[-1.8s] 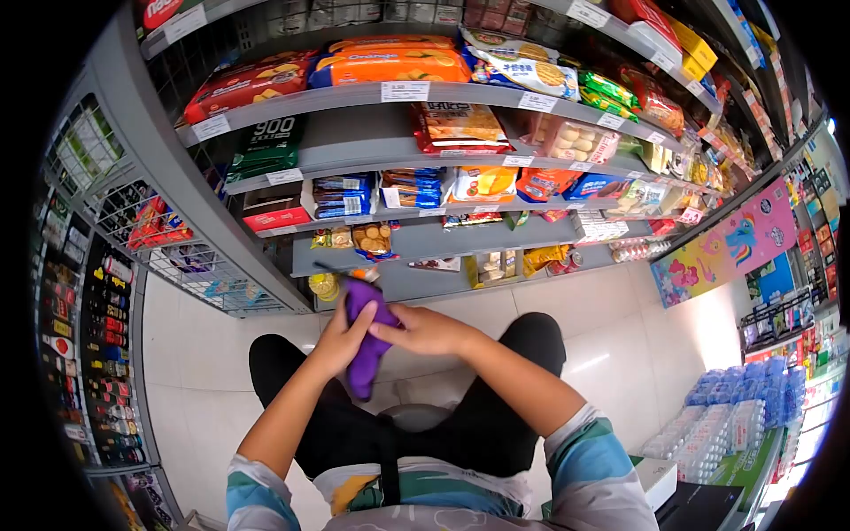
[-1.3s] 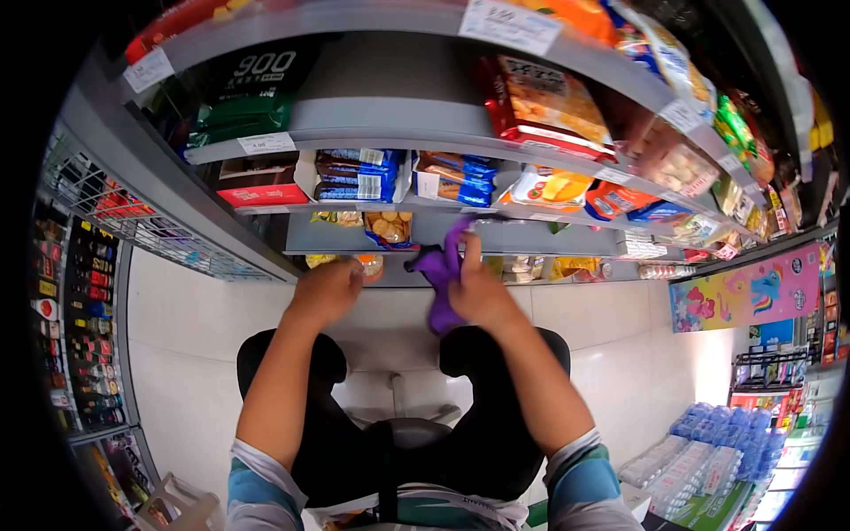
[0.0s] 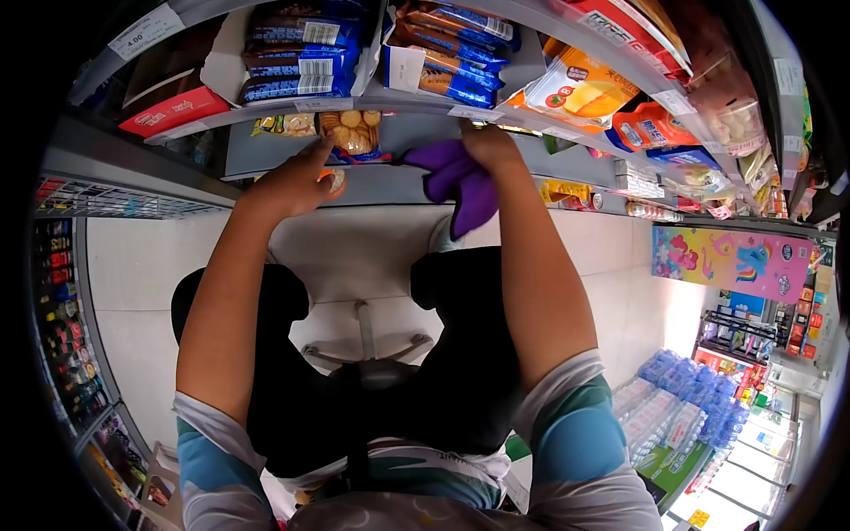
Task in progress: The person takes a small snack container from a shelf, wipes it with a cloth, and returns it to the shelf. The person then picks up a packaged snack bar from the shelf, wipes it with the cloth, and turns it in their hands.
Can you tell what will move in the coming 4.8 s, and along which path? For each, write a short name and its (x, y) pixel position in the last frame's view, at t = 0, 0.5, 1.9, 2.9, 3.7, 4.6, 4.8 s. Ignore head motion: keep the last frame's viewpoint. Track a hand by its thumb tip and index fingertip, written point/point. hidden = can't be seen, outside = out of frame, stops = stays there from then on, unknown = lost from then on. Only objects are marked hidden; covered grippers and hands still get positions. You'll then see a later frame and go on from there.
purple cloth with black trim: (458, 179) (457, 172) (331, 232) (428, 389) (425, 327) (392, 252) (394, 247)
orange gumball-style snack container: (332, 182) (332, 182) hidden (386, 306) (294, 259) (336, 251) (340, 248)
left hand: (329, 178)/(326, 137) (327, 162)/(342, 121) (270, 184)/(269, 179) (406, 317)/(411, 279) (248, 262)/(306, 243) (282, 244)/(327, 209) (287, 246)/(319, 214)
right hand: (459, 119)/(469, 130) (454, 118)/(464, 116) (307, 199)/(325, 172) (407, 352)/(412, 283) (435, 295)/(420, 282) (329, 326)/(369, 249) (335, 316)/(374, 251)

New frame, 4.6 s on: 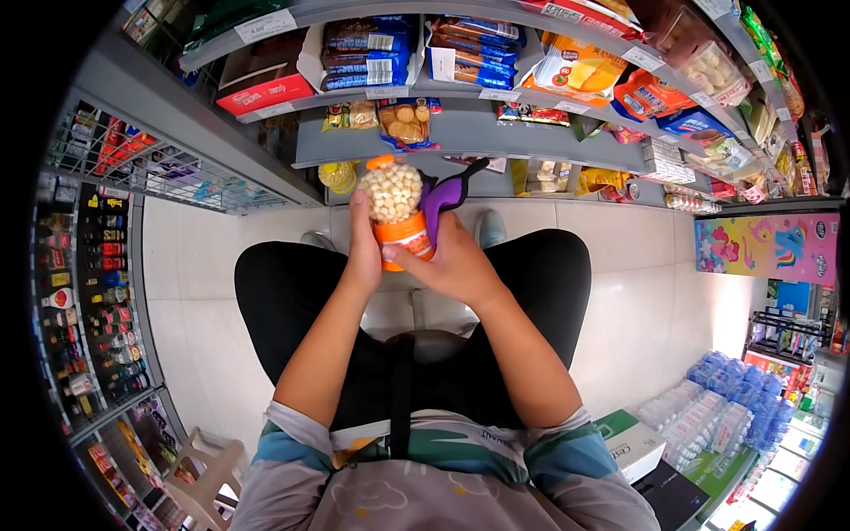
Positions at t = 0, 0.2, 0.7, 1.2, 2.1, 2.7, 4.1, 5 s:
purple cloth with black trim: (442, 199) (443, 198) (455, 199) (439, 209) (487, 208) (442, 225) (435, 197) (437, 208)
orange gumball-style snack container: (396, 212) (398, 213) (406, 222) (393, 216) (414, 215) (415, 229) (420, 245) (414, 244)
left hand: (355, 188)/(390, 172) (357, 196)/(382, 180) (373, 213)/(366, 187) (393, 205)/(371, 185) (441, 246)/(387, 187) (447, 259)/(413, 203) (387, 208)/(427, 207) (405, 222)/(407, 203)
right hand: (389, 255)/(423, 202) (394, 252)/(427, 206) (400, 255)/(428, 213) (410, 238)/(430, 217) (503, 187)/(477, 172) (461, 238)/(442, 192) (442, 209)/(442, 198) (451, 209)/(445, 200)

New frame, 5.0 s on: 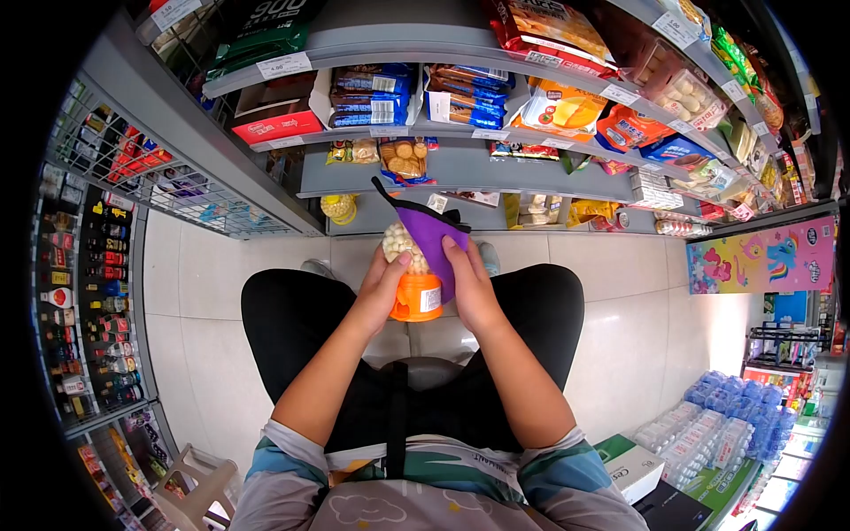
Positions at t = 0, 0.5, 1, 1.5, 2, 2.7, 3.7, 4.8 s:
purple cloth with black trim: (433, 239) (429, 240) (433, 242) (466, 235) (490, 245) (447, 284) (473, 238) (550, 200)
orange gumball-style snack container: (412, 272) (413, 276) (417, 278) (431, 265) (433, 276) (440, 334) (447, 299) (482, 207)
left hand: (404, 252)/(406, 235) (409, 256)/(406, 235) (413, 259)/(409, 236) (428, 277)/(417, 236) (419, 280)/(418, 252) (432, 318)/(428, 317) (445, 318)/(435, 278) (451, 200)/(494, 196)
right hand: (446, 240)/(440, 232) (422, 253)/(436, 234) (420, 261)/(438, 233) (457, 240)/(457, 227) (504, 235)/(475, 222) (448, 299)/(447, 292) (475, 262)/(467, 255) (547, 231)/(531, 199)

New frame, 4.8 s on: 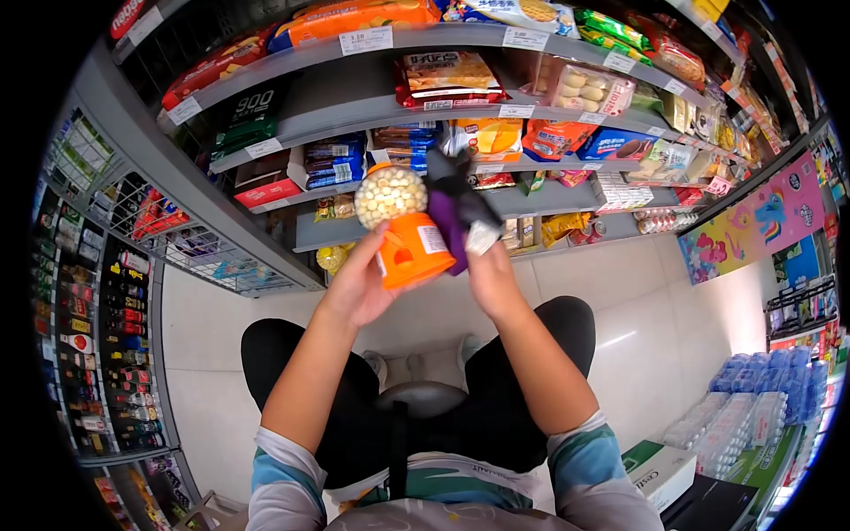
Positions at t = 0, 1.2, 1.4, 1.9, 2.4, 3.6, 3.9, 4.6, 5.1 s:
purple cloth with black trim: (460, 210) (385, 260) (379, 282) (441, 293) (441, 336) (428, 323) (426, 325) (424, 330) (431, 328)
orange gumball-style snack container: (402, 224) (348, 249) (345, 258) (339, 276) (377, 293) (393, 292) (393, 296) (396, 302) (401, 303)
left hand: (375, 222)/(415, 216) (333, 241)/(369, 231) (331, 249)/(368, 242) (327, 274)/(352, 264) (374, 302)/(375, 284) (390, 297)/(393, 288) (388, 300)/(393, 292) (389, 304)/(398, 299) (392, 307)/(404, 301)
right hand: (459, 233)/(447, 213) (382, 298)/(386, 252) (380, 324)/(380, 276) (453, 289)/(446, 251) (420, 310)/(425, 314) (408, 319)/(408, 306) (407, 321)/(406, 312) (405, 326)/(400, 315) (416, 327)/(394, 311)

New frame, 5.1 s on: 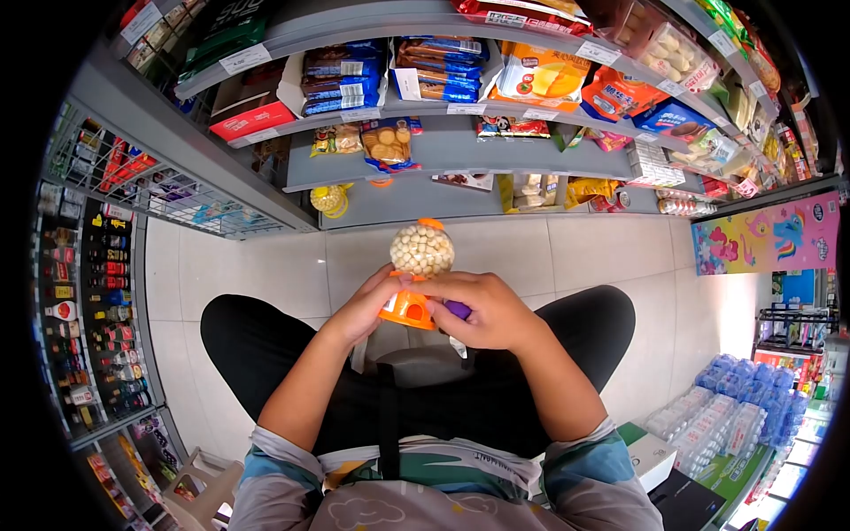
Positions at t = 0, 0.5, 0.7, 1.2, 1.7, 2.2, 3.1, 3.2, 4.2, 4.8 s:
orange gumball-style snack container: (417, 273) (420, 274) (422, 274) (413, 258) (422, 255) (437, 244) (420, 257) (417, 266) (409, 269) (416, 258)
left hand: (404, 276)/(417, 265) (406, 277)/(420, 262) (410, 274)/(423, 261) (408, 271)/(404, 246) (425, 288)/(396, 232) (414, 297)/(379, 215) (411, 309)/(370, 230) (410, 313)/(370, 228) (399, 277)/(396, 238) (386, 272)/(387, 235)
right hand: (437, 310)/(411, 287) (437, 312)/(423, 294) (438, 312)/(424, 292) (437, 304)/(435, 266) (423, 282)/(458, 221) (480, 226)/(464, 216) (465, 217)/(430, 225) (462, 223)/(423, 236) (449, 231)/(410, 244) (461, 215)/(421, 229)

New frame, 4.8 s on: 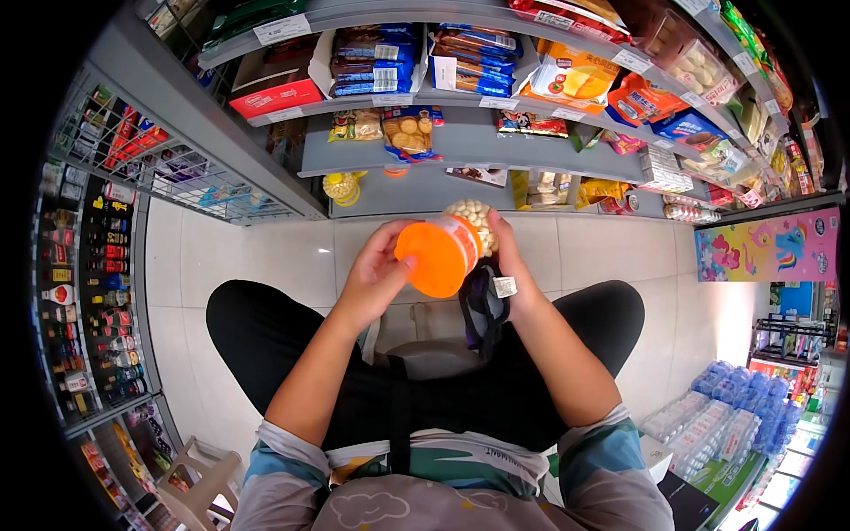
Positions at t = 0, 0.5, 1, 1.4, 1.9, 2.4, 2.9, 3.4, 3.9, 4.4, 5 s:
purple cloth with black trim: (483, 305) (484, 308) (483, 307) (482, 307) (485, 330) (476, 334) (468, 321) (469, 322) (477, 309) (503, 264) (472, 258)
orange gumball-style snack container: (446, 248) (447, 244) (446, 243) (441, 252) (436, 282) (430, 283) (428, 289) (431, 290) (426, 283) (449, 316) (451, 297)
left hand: (416, 261)/(417, 223) (440, 277)/(422, 223) (427, 265)/(420, 224) (394, 241)/(411, 223) (425, 264)/(433, 247) (428, 281)/(425, 245) (439, 299)/(425, 250) unknown
right hand: (494, 207)/(450, 219) (495, 209)/(450, 220) (493, 210)/(449, 224) (487, 213)/(446, 225) (455, 272)/(450, 228) (445, 274)/(444, 234) (435, 293)/(446, 240) (433, 298)/(448, 241) (482, 237)/(466, 226) (542, 207)/(527, 210) (488, 222)/(462, 238)

